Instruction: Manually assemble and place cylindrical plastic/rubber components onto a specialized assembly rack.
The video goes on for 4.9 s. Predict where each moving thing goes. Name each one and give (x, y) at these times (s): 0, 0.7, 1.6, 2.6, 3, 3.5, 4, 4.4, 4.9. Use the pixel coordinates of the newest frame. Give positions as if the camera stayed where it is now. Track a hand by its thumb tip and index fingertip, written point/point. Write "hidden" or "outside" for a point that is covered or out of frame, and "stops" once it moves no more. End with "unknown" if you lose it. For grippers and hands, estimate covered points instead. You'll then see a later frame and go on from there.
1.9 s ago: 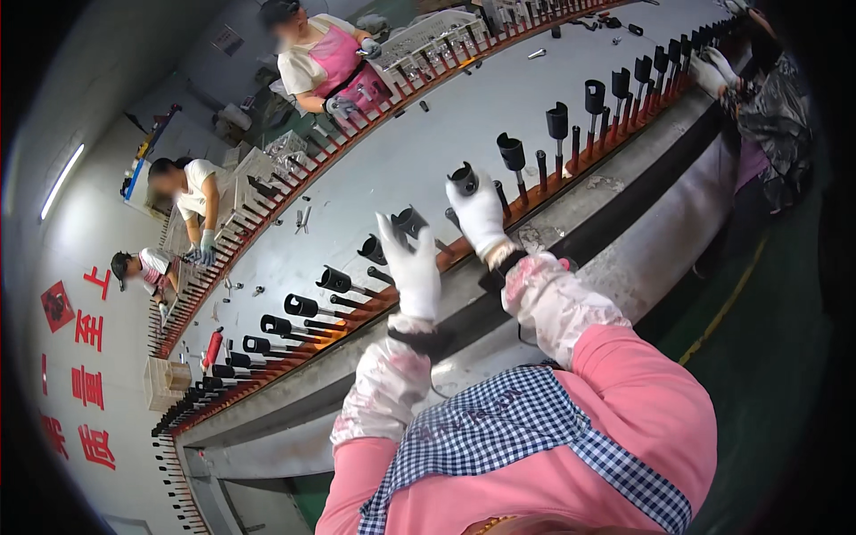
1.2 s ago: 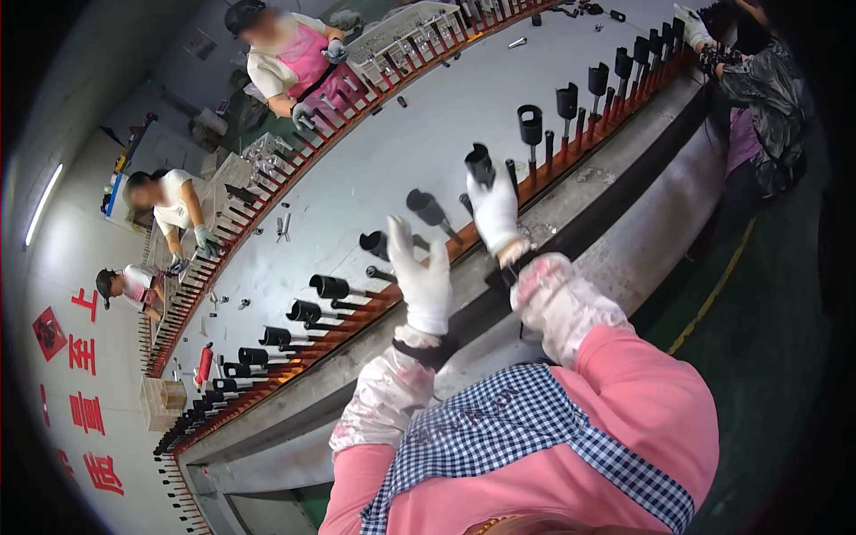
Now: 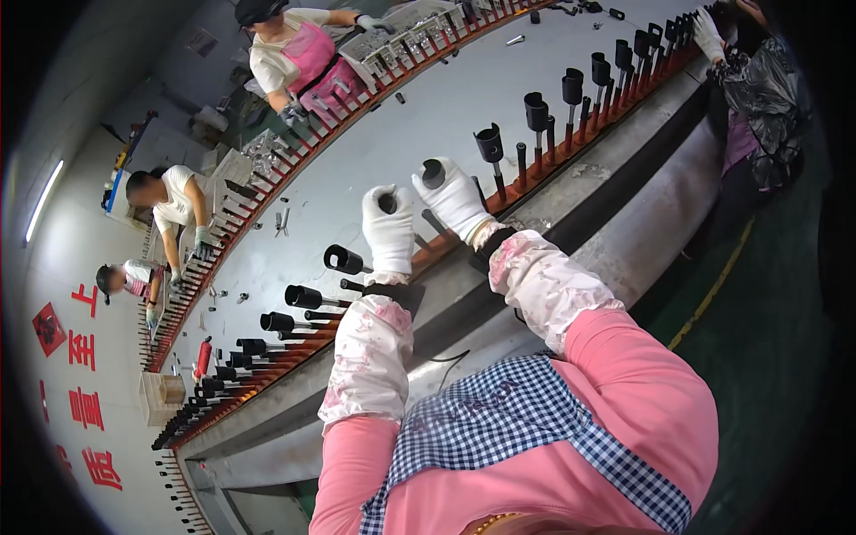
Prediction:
black slotted cylinder: (432, 174) (463, 129) (463, 129) hidden hidden hidden hidden hidden hidden
black slotted cylinder: (536, 111) (529, 104) (456, 126) (429, 100) hidden hidden hidden hidden hidden
black slotted cylinder: hidden hidden (528, 85) (508, 42) outside outside hidden hidden hidden
black slotted cylinder: hidden hidden (558, 63) (529, 46) (553, 13) outside outside hidden hidden
black slotted cylinder: hidden hidden hidden (561, 27) (561, 27) outside outside outside hidden
left hand: (403, 192)/(389, 188) (497, 202)/(456, 180) (460, 133)/(442, 130) (501, 48)/(489, 47) (571, 45)/(543, 31) outside (599, 21)/(576, 12) outside outside
right hand: (413, 175)/(425, 172) (511, 103)/(523, 84) (519, 156)/(512, 133) (524, 51)/(521, 45) (581, 5)/outside outside outside (622, 1)/outside outside

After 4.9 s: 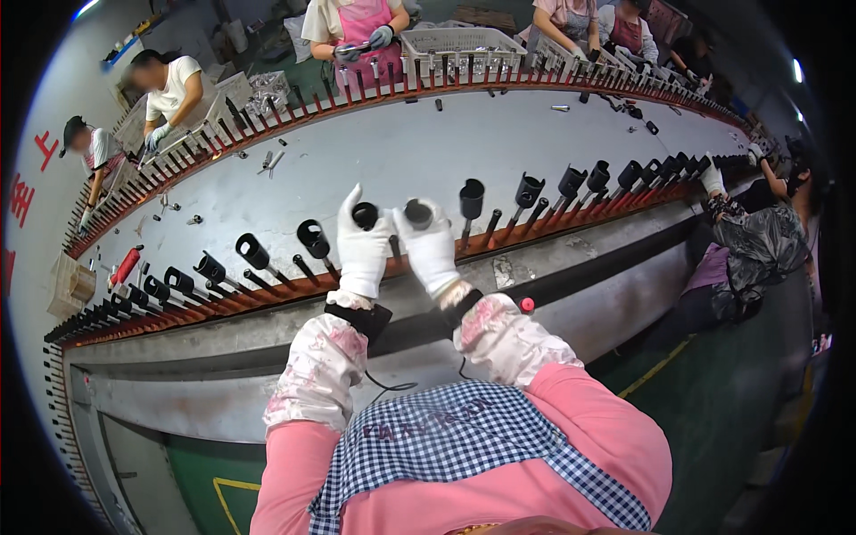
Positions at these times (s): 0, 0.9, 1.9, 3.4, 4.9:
black slotted cylinder: (417, 214) (403, 196) hidden hidden hidden
black slotted cylinder: (471, 198) (461, 173) (470, 168) hidden hidden
black slotted cylinder: (530, 190) (515, 164) (507, 168) hidden hidden
black slotted cylinder: hidden (566, 168) (544, 154) hidden hidden
black slotted cylinder: hidden (599, 162) (584, 143) hidden hidden
left hand: (386, 212)/(357, 188) (467, 167)/(455, 161) (554, 152)/(544, 141) (650, 145)/(634, 127) (700, 156)/(695, 137)
right hand: (395, 214)/(411, 202) (490, 161)/(503, 150) (569, 134)/(569, 134) (658, 157)/(654, 154) (704, 126)/(704, 120)

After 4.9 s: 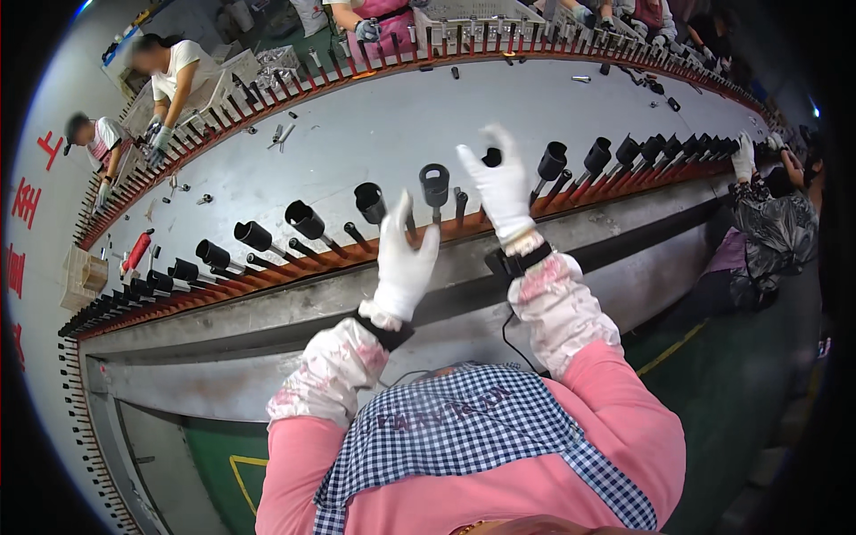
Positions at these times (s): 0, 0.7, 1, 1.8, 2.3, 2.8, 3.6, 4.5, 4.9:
black slotted cylinder: (433, 183) (406, 177) (394, 184) hidden hidden hidden hidden hidden hidden
black slotted cylinder: hidden (549, 149) (549, 149) (511, 148) (582, 135) hidden hidden hidden hidden
black slotted cylinder: hidden hidden (584, 144) (562, 147) (611, 127) (607, 125) hidden hidden hidden
black slotted cylinder: hidden hidden hidden (605, 134) (636, 119) (631, 126) hidden hidden hidden
left hand: (428, 229)/(402, 195) (428, 169)/(403, 155) (486, 233)/(468, 212) (528, 153)/(510, 145) (626, 134)/(598, 107) (650, 166)/(640, 142) (705, 127)/(688, 101) (708, 163)/(699, 143) (720, 116)/(718, 105)
right hand: (465, 151)/(489, 132) (471, 194)/(482, 175) (572, 170)/(594, 152) (572, 174)/(570, 156) (622, 117)/(629, 104) (679, 114)/(684, 110) (703, 107)/(706, 105) (724, 127)/(727, 122) (726, 113)/(728, 114)

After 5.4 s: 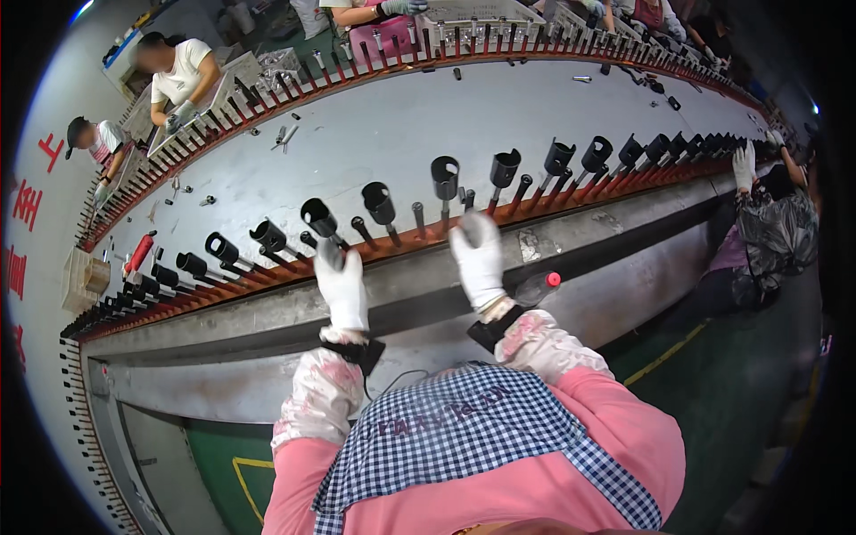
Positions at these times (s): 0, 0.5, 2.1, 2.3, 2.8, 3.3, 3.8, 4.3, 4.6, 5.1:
black slotted cylinder: (504, 169) (479, 177) hidden hidden hidden hidden hidden hidden hidden hidden
black slotted cylinder: hidden hidden (657, 142) (657, 142) (660, 136) (663, 137) (680, 141) hidden hidden hidden
left hand: (359, 250)/(336, 234) (451, 189)/(423, 167) (609, 150)/(593, 137) (601, 195)/(586, 181) (672, 138)/(661, 123) (660, 133)/(648, 124) (699, 163)/(689, 141) (694, 174)/(685, 159) (725, 150)/(716, 128) (726, 178)/(718, 160)
right hand: (452, 227)/(469, 210) (491, 206)/(497, 195) (623, 155)/(625, 149) (659, 181)/(662, 171) (675, 128)/(676, 130) (673, 159)/(668, 149) (702, 124)/(701, 117) (729, 146)/(734, 139) (718, 137)/(717, 133) (738, 130)/(739, 124)

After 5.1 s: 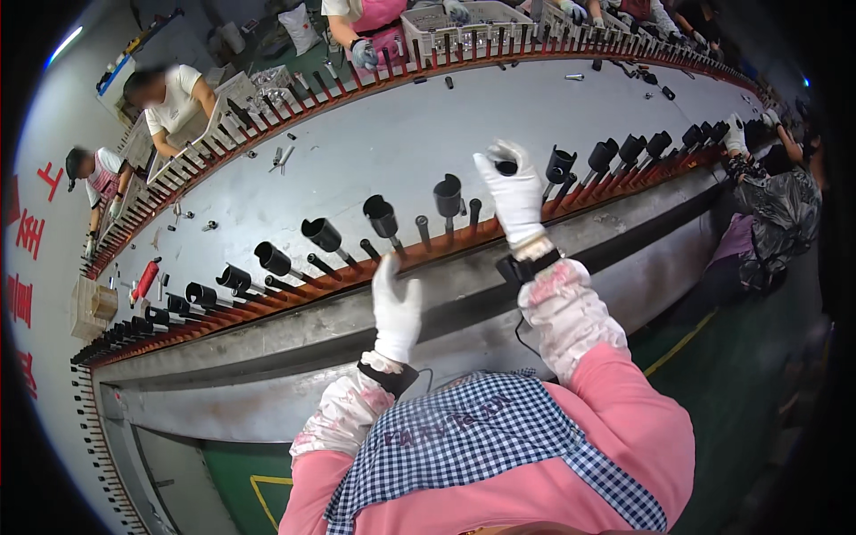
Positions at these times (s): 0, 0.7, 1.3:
black slotted cylinder: (506, 167) (475, 188) (494, 181)
left hand: (413, 284)/(385, 256) (479, 258)/(449, 232) (543, 194)/(522, 179)
right hand: (476, 163)/(498, 142) (588, 155)/(613, 144) (642, 151)/(660, 145)

